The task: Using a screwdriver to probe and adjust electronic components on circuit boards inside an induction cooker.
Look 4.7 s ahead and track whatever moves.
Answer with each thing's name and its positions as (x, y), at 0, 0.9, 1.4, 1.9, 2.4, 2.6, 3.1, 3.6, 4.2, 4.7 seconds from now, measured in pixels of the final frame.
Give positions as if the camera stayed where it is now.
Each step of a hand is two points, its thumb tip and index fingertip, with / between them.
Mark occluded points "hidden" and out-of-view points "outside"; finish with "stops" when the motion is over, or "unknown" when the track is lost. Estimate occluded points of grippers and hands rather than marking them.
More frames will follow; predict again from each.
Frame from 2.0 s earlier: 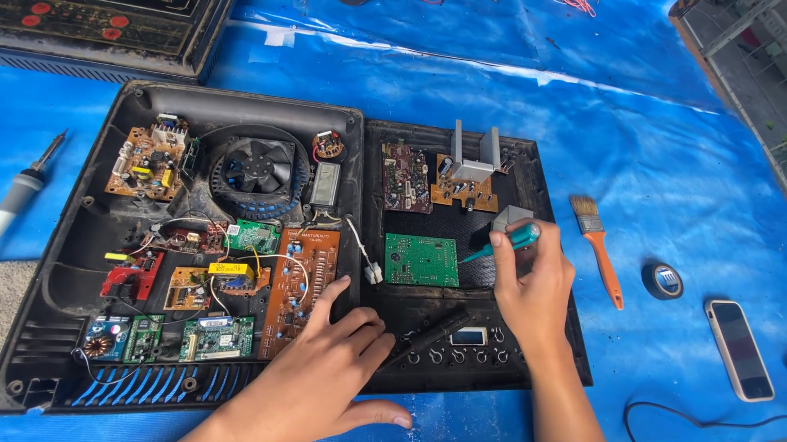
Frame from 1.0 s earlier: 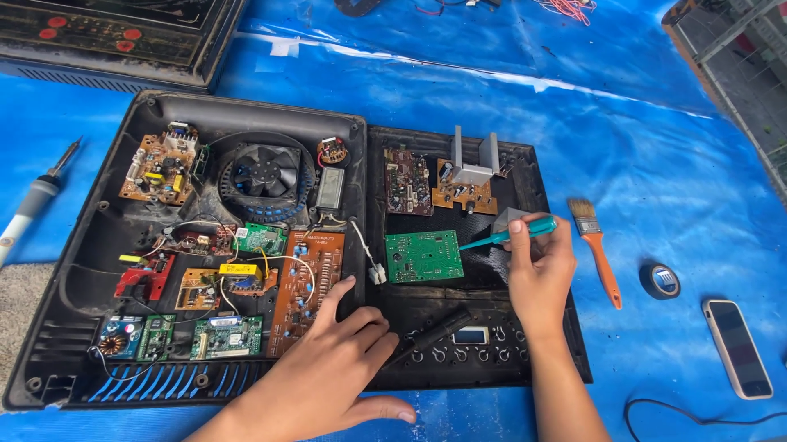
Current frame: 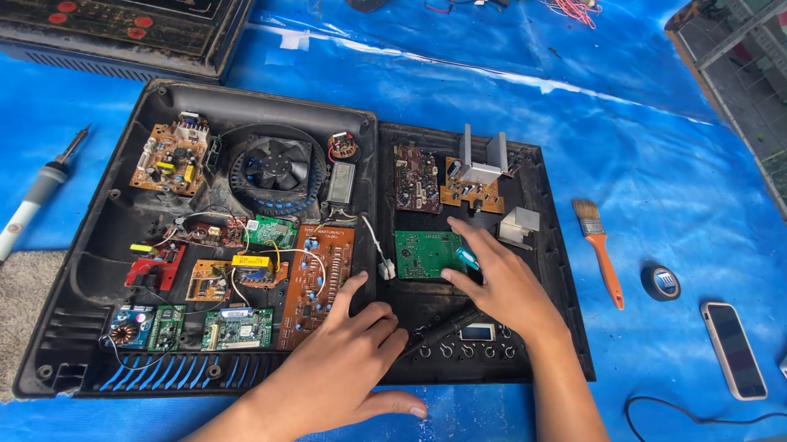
teal-handled screwdriver: (467, 259) (508, 253) (497, 275) (487, 264) (480, 265) (479, 266) (463, 271) stops
flat green circuit board: (429, 255) (457, 249) (450, 259) (446, 245) (448, 247) (447, 249) (430, 247) (421, 246) stops
right hand: (445, 274)/(448, 219) (481, 255)/(485, 243) (469, 288)/(471, 255) (462, 269)/(469, 249) (461, 271)/(455, 247) (457, 275)/(456, 251) (442, 274)/(438, 247) (447, 282)/(439, 262) (443, 278)/(431, 252) (441, 282)/(430, 248)

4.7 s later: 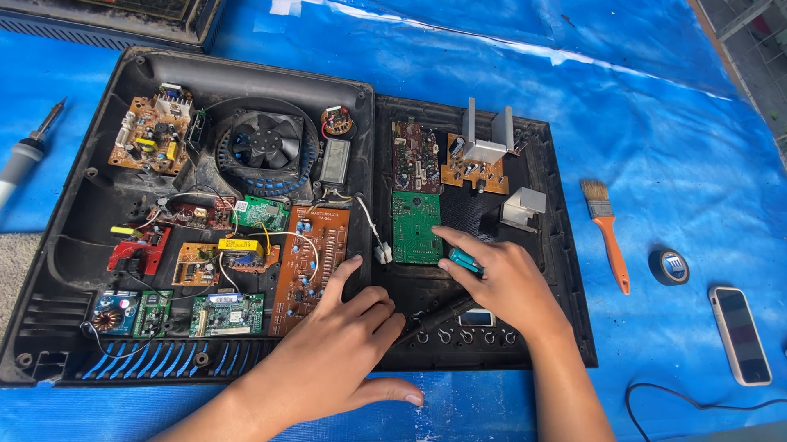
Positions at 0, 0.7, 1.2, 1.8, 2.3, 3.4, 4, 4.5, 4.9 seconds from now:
teal-handled screwdriver: (464, 260) (462, 261) (461, 261) (461, 262) (463, 262) (465, 221) (452, 257) stops
right hand: (441, 266)/(430, 231) (439, 264)/(433, 239) (438, 264)/(431, 240) (440, 266)/(430, 241) (442, 266)/(432, 243) (436, 228)/(465, 160) (426, 269)/(421, 236) (426, 260)/(420, 234) (426, 261)/(418, 235)

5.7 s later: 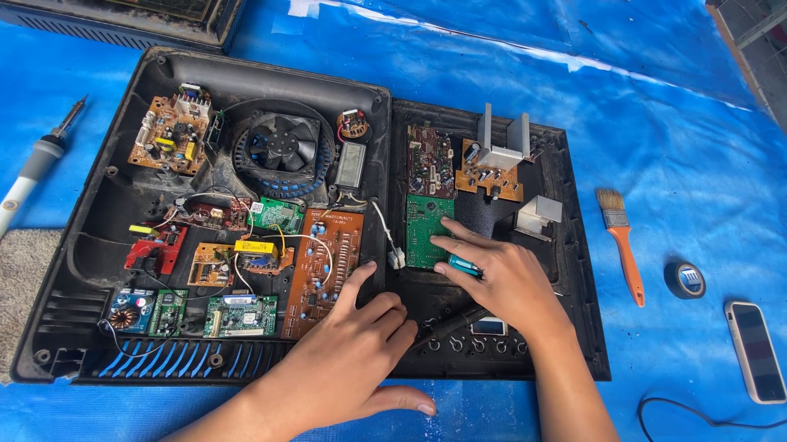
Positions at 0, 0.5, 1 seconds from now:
teal-handled screwdriver: (464, 265) (465, 264) (511, 253)
right hand: (440, 269)/(431, 240) (439, 267)/(432, 241) (479, 249)/(481, 226)

